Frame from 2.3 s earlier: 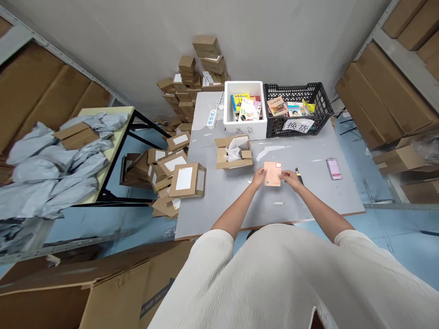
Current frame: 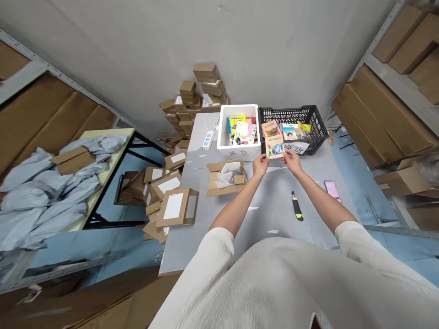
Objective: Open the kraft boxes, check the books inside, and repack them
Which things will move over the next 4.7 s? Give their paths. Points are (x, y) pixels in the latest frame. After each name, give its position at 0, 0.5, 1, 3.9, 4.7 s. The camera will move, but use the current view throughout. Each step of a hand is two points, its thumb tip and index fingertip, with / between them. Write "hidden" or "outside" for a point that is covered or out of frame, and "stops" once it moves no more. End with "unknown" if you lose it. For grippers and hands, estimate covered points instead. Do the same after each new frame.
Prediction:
small pink picture book: (274, 146) (274, 133) stops
taped kraft box with white labels: (177, 207) (177, 207) (177, 207) (226, 197) (256, 201)
left hand: (269, 157)/(268, 155) (269, 155)/(268, 150) (255, 173)/(255, 168) (227, 207)/(225, 195) (256, 213)/(250, 202)
right hand: (281, 152)/(283, 153) (278, 153)/(279, 150) (268, 172)/(268, 170) (235, 200)/(238, 195) (267, 206)/(265, 199)

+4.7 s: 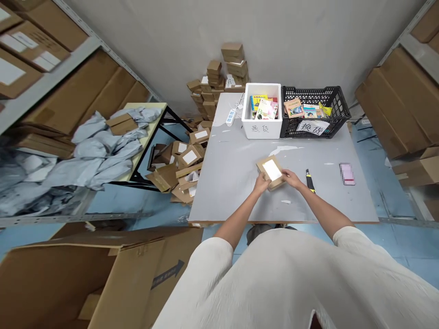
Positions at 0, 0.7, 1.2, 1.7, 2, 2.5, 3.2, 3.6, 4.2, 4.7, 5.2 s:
taped kraft box with white labels: (272, 172) (271, 177) (272, 176) (274, 176) (274, 176) (274, 178) (278, 179) (278, 179) (281, 172) (277, 170) (265, 166)
left hand: (271, 181)/(266, 172) (264, 174)/(260, 167) (265, 171)/(258, 160) (261, 176)/(260, 169) (263, 177)/(260, 165) (266, 177)/(264, 169) (267, 184)/(261, 173) (271, 178)/(263, 167) (269, 176)/(266, 167) (275, 174)/(277, 171) (258, 168)/(258, 161)
right hand: (281, 176)/(279, 171) (283, 179)/(291, 170) (284, 171)/(292, 163) (289, 178)/(290, 175) (287, 179)/(294, 168) (289, 181)/(291, 169) (291, 183)/(294, 175) (289, 182)/(294, 167) (294, 176)/(295, 172) (295, 166)/(292, 167) (273, 169)/(277, 161)

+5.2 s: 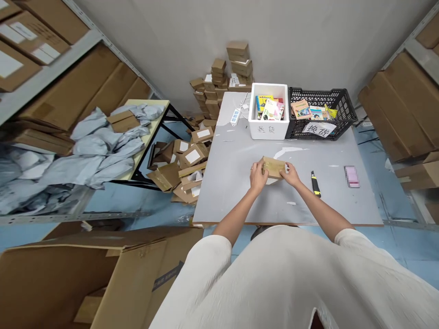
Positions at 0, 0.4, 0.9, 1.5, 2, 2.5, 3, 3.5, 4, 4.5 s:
taped kraft box with white labels: (274, 167) (281, 166) (283, 167) (269, 166) (266, 171) (283, 174) stops
black and yellow utility knife: (316, 184) (316, 184) (316, 184) (316, 184) (316, 184) (316, 184) (315, 180) (313, 181) (294, 170) (288, 172)
left hand: (265, 170)/(266, 162) (271, 171)/(274, 165) (292, 173)/(292, 169) (264, 168)/(263, 164) (252, 176)/(252, 169) (270, 178)/(269, 171) (274, 178)/(271, 173) (274, 179)/(272, 172) (274, 178)/(273, 174) (275, 176)/(275, 170)
right hand: (280, 171)/(283, 163) (290, 168)/(292, 159) (300, 165)/(298, 163) (283, 172)/(284, 169) (278, 175)/(281, 169) (296, 178)/(298, 174) (311, 185)/(314, 183) (311, 185)/(312, 184) (296, 173)/(293, 170) (292, 174)/(289, 173)

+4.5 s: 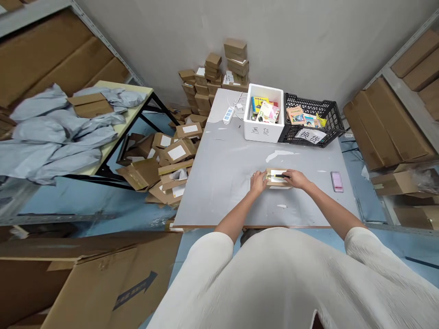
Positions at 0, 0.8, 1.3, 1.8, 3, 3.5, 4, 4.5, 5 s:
black and yellow utility knife: (281, 175) (282, 176) (281, 175) (283, 176) (280, 175) (286, 175) (303, 176) (307, 178) (306, 180)
left hand: (267, 179)/(267, 173) (267, 180)/(268, 173) (267, 180)/(268, 173) (267, 180)/(269, 173) (267, 180)/(269, 174) (267, 181)/(269, 174) (266, 181)/(269, 174) (283, 187)/(287, 181) (278, 185)/(284, 178)
right hand: (285, 178)/(281, 177) (285, 178)/(282, 178) (285, 177)/(282, 177) (286, 177)/(283, 177) (283, 176)/(281, 176) (290, 176)/(287, 177) (306, 177)/(304, 178) (310, 180)/(307, 180) (308, 184)/(305, 183)

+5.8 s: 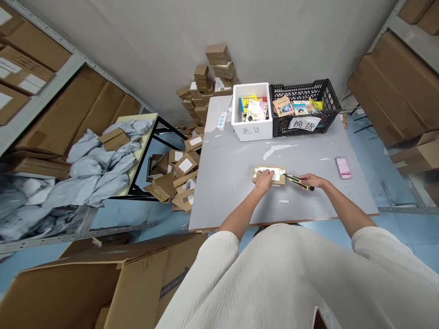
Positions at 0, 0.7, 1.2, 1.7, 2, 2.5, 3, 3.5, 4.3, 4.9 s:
black and yellow utility knife: (298, 182) (304, 180) (298, 179) (294, 179) (294, 179) (297, 176) (297, 176) (300, 171) (280, 166) (287, 168)
left hand: (270, 183)/(274, 176) (270, 183)/(274, 175) (273, 174)/(277, 168) (274, 172)/(277, 166) (273, 173)/(276, 166) (272, 174)/(276, 166) (271, 176)/(276, 166) (271, 176)/(276, 167) (269, 182)/(267, 173) (280, 179)/(269, 167)
right hand: (297, 184)/(299, 185) (300, 181)/(303, 183) (299, 180)/(296, 179) (296, 183)/(293, 178) (297, 182)/(294, 176) (299, 180)/(296, 175) (300, 179)/(297, 174) (302, 175)/(300, 170) (282, 171)/(281, 169) (286, 171)/(287, 171)

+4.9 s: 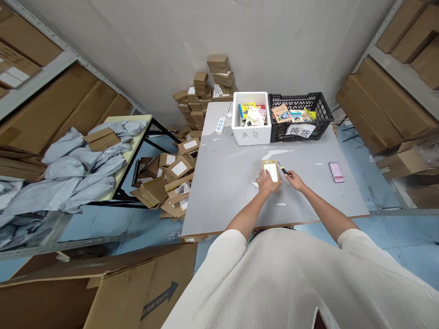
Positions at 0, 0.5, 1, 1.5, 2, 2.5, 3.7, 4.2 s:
taped kraft box with white labels: (270, 174) (267, 176) (262, 179) stops
black and yellow utility knife: (285, 171) (286, 175) (289, 174) (285, 175) (285, 175) (294, 182) (286, 180) (288, 176)
left hand: (279, 182)/(268, 171) (269, 186)/(273, 174) (270, 184)/(274, 177) (268, 185)/(274, 177) (269, 186)/(274, 177) (270, 183)/(274, 174) (267, 178)/(272, 167) (266, 179)/(271, 168)
right hand: (284, 175)/(285, 174) (283, 174)/(285, 176) (290, 177)/(290, 178) (289, 175)/(287, 175) (286, 178)/(288, 179) (289, 182)/(293, 184) (288, 183)/(285, 178) (289, 179)/(287, 174)

